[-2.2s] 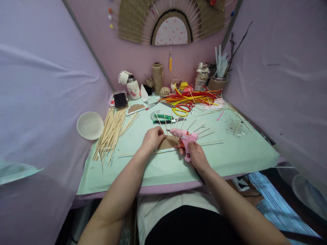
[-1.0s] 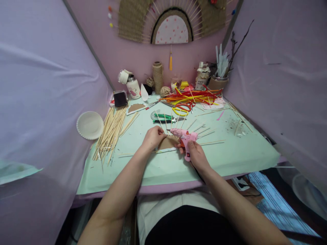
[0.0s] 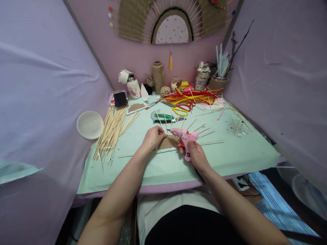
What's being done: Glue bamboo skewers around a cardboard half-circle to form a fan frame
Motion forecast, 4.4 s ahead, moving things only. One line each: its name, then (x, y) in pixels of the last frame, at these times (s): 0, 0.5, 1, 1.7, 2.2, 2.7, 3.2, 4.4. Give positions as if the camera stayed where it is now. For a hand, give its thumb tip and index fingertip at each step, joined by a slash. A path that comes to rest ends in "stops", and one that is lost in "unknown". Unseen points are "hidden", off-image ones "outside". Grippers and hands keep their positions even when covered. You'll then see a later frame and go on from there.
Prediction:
bamboo skewer: hidden hidden hidden hidden hidden hidden (134, 118) (156, 123)
left hand: (165, 135)/(163, 133) (165, 135)/(164, 133) (165, 135)/(164, 133) (165, 134)/(164, 133) (165, 135)/(164, 134) (130, 123)/(132, 123) (130, 126)/(131, 125) (160, 133)/(163, 130)
right hand: (188, 139)/(178, 144) (188, 139)/(178, 143) (188, 139)/(178, 144) (188, 139)/(178, 143) (188, 139)/(178, 144) (190, 139)/(179, 143) (190, 140)/(179, 144) (196, 141)/(182, 145)

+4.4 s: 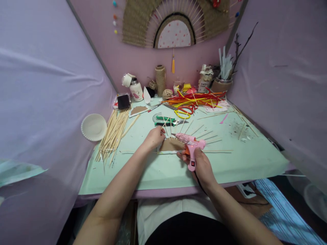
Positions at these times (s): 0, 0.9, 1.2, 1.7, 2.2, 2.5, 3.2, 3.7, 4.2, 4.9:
pink hot glue gun: (192, 145) (191, 136) (181, 135) (177, 138) (178, 138) (178, 139) (178, 138) (177, 136) stops
bamboo skewer: (157, 126) (147, 118) (146, 121) stops
left hand: (162, 136)/(165, 133) (150, 119)/(155, 121) (148, 117)/(153, 119) (148, 118)/(153, 120) stops
right hand: (197, 146)/(183, 149) (191, 136)/(188, 146) (178, 135)/(183, 146) (174, 138)/(182, 150) (174, 139)/(182, 150) (175, 139)/(182, 150) (175, 140)/(181, 148) (174, 138)/(179, 145) stops

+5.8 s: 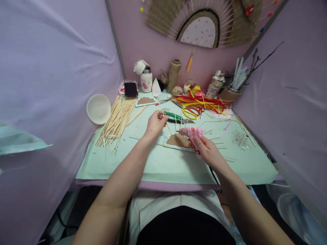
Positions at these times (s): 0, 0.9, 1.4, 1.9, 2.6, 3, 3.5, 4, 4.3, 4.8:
pink hot glue gun: (193, 134) (201, 146) (202, 147) (200, 147) (201, 147) (201, 142) (196, 140) (196, 139) (196, 139) (206, 143)
bamboo skewer: (164, 116) (173, 118) (173, 119) (172, 119) (172, 118) (173, 118) (172, 119) stops
left hand: (168, 117)/(166, 115) (173, 121)/(172, 125) (174, 124)/(174, 126) (173, 123)/(172, 128) (173, 123)/(172, 128) (173, 122)/(173, 128) (172, 124)/(172, 130) (171, 124)/(171, 130) (171, 124)/(171, 130) (173, 137)/(168, 126)
right hand: (192, 134)/(191, 146) (203, 148)/(192, 153) (204, 149)/(193, 154) (202, 151)/(192, 153) (203, 150)/(193, 153) (206, 144)/(190, 145) (201, 141)/(186, 142) (202, 141)/(186, 143) (201, 141)/(186, 142) (211, 146)/(193, 144)

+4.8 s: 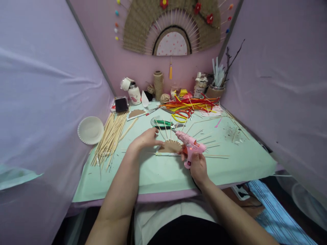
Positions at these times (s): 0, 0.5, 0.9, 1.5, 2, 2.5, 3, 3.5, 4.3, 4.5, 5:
bamboo skewer: hidden hidden hidden hidden hidden hidden hidden (133, 123) (163, 136) stops
left hand: (164, 145)/(159, 134) (164, 156)/(164, 140) (163, 155)/(164, 141) (163, 155)/(165, 139) (164, 156)/(165, 137) (164, 156)/(165, 136) (160, 144)/(159, 135) (132, 128)/(134, 129) (163, 135)/(163, 134) stops

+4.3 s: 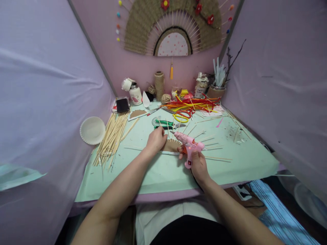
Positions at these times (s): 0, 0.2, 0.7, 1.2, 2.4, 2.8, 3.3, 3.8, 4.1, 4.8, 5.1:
bamboo skewer: (165, 135) (164, 136) (164, 135) (161, 134) (158, 128) (158, 127) (158, 128) (158, 127) (158, 128) hidden hidden

